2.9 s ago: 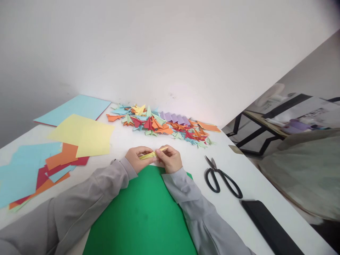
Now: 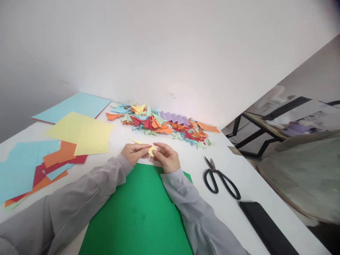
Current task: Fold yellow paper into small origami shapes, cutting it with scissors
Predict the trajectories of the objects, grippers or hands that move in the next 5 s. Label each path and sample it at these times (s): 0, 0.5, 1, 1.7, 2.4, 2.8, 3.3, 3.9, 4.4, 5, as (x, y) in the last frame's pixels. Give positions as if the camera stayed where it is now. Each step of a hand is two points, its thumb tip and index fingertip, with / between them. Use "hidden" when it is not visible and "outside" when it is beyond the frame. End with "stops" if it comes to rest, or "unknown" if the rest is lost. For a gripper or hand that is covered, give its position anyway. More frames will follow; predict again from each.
left hand: (150, 149)/(152, 145) (151, 150)/(152, 148) (151, 158)/(152, 144) (152, 157)/(150, 151) (152, 155)/(150, 151) (152, 155)/(149, 152) (152, 156)/(149, 152) (152, 154)/(152, 149) stops
right hand: (154, 151)/(155, 144) (153, 151)/(153, 148) (153, 159)/(153, 151) (152, 157)/(153, 152) (153, 155)/(153, 153) (151, 154)/(151, 155) (151, 154)/(154, 153) (151, 154)/(156, 152) (150, 154)/(155, 152) (154, 151)/(156, 151)

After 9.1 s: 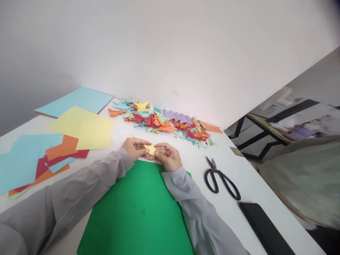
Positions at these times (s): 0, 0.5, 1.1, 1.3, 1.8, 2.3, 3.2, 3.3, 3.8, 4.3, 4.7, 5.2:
yellow origami paper plane: (150, 149) (150, 151) (158, 144) (152, 150) (142, 136) (148, 141) (150, 142) (151, 146) stops
left hand: (151, 152)/(152, 145) (151, 153)/(153, 147) (151, 151)/(153, 141) (149, 150)/(153, 145) (145, 137)/(143, 136) (150, 143)/(150, 140) (151, 146)/(150, 141) (152, 149)/(151, 144) (152, 149)/(151, 144) (153, 152)/(154, 147) stops
right hand: (155, 153)/(156, 147) (151, 155)/(152, 149) (163, 147)/(163, 146) (155, 150)/(154, 149) (156, 150)/(157, 143) (157, 150)/(152, 144) (152, 151)/(152, 139) (151, 151)/(149, 142) (161, 144)/(155, 139) (156, 148)/(157, 144) stops

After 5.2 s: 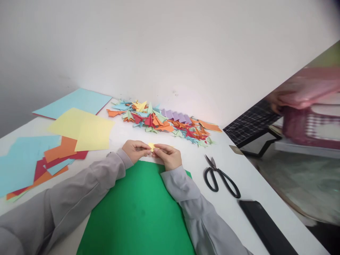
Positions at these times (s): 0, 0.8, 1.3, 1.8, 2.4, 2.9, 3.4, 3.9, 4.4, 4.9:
left hand: (152, 152)/(152, 149) (152, 151)/(151, 150) (152, 151)/(149, 150) (152, 151)/(147, 150) (151, 150)/(147, 146) (150, 149)/(147, 146) (150, 148)/(147, 146) (151, 149)/(147, 146) (150, 149)/(147, 143) (150, 151)/(146, 141)

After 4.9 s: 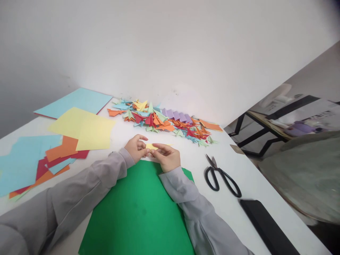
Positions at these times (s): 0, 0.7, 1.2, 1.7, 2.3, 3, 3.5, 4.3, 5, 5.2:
yellow origami paper plane: (151, 147) (153, 145) (152, 146) (152, 146) (152, 146) (152, 147) (156, 144) (155, 161) (159, 139) (158, 138)
left hand: (151, 150)/(147, 141) (152, 147)/(146, 138) (152, 151)/(148, 141) (152, 151)/(149, 140) (153, 150)/(150, 141) (153, 151)/(151, 145) (151, 149)/(151, 143) (153, 150)/(154, 136) (155, 152)/(154, 148) (155, 150)/(153, 147)
right hand: (151, 150)/(152, 145) (154, 148)/(156, 143) (152, 149)/(154, 144) (152, 150)/(154, 144) (157, 146)/(156, 142) (152, 151)/(154, 142) (166, 140)/(166, 134) (154, 148)/(155, 140) (160, 145)/(159, 149) (156, 148)/(156, 150)

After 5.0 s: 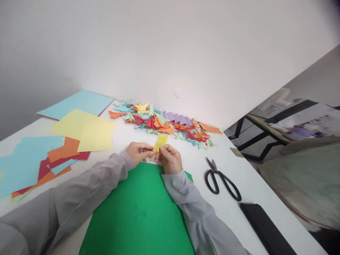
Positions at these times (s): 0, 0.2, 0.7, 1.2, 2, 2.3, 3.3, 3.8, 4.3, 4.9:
yellow origami paper plane: (160, 142) (159, 140) (161, 145) (165, 148) (166, 151) (169, 153) (156, 162) (152, 165) stops
left hand: (156, 154)/(155, 150) (156, 152)/(154, 149) (152, 152)/(158, 153) (152, 154)/(158, 152) (153, 160)/(158, 159) (151, 154)/(158, 152) (155, 155)/(157, 143) (154, 152)/(156, 146) (154, 154)/(152, 151) (153, 147)/(153, 149)
right hand: (161, 147)/(160, 151) (157, 150)/(157, 152) (156, 151)/(155, 153) (155, 154)/(156, 152) (155, 157)/(158, 151) (164, 161)/(164, 155) (161, 168)/(155, 161) (159, 171)/(151, 164) stops

